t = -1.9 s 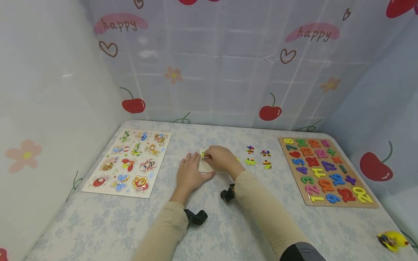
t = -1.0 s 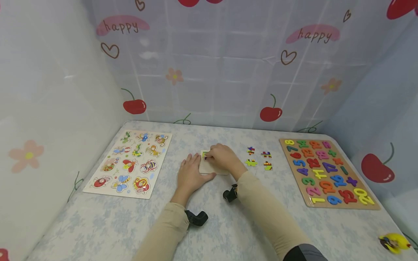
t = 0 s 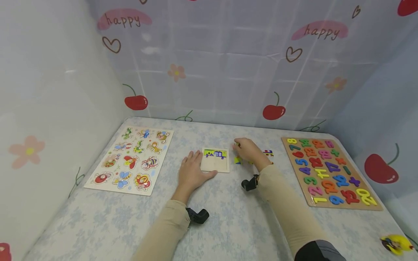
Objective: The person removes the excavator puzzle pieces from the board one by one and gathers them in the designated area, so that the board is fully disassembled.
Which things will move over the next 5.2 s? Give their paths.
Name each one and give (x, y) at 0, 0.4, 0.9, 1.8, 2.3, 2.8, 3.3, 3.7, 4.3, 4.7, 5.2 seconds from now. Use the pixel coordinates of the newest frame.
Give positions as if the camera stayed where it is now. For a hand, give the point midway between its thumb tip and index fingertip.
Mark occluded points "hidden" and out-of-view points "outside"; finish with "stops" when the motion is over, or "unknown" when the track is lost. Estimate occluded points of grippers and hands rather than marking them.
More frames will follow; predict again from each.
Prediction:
right hand: (235, 144) (237, 148) (232, 148) (224, 157) stops

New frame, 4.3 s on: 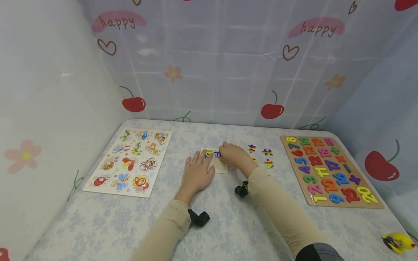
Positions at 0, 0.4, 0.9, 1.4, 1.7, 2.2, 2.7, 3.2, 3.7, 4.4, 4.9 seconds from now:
green and blue corner jigsaw piece: (220, 154) (220, 154) (220, 154) (221, 154) (221, 154) (223, 149) (259, 134) (265, 139) stops
right hand: (222, 156) (223, 157) (223, 158) (223, 156) (224, 155) (225, 149) (260, 133) (266, 140) (268, 138) (229, 149) (217, 154)

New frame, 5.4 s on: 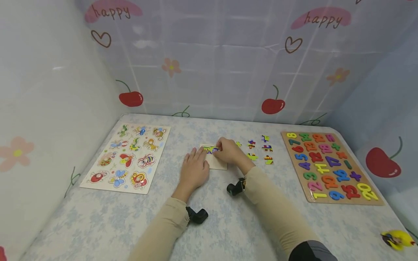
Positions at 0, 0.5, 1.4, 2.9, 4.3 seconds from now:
jigsaw piece with blue cab window: (214, 149) (237, 135) (251, 134) stops
right hand: (217, 150) (241, 134) (257, 134) (212, 147) (210, 149)

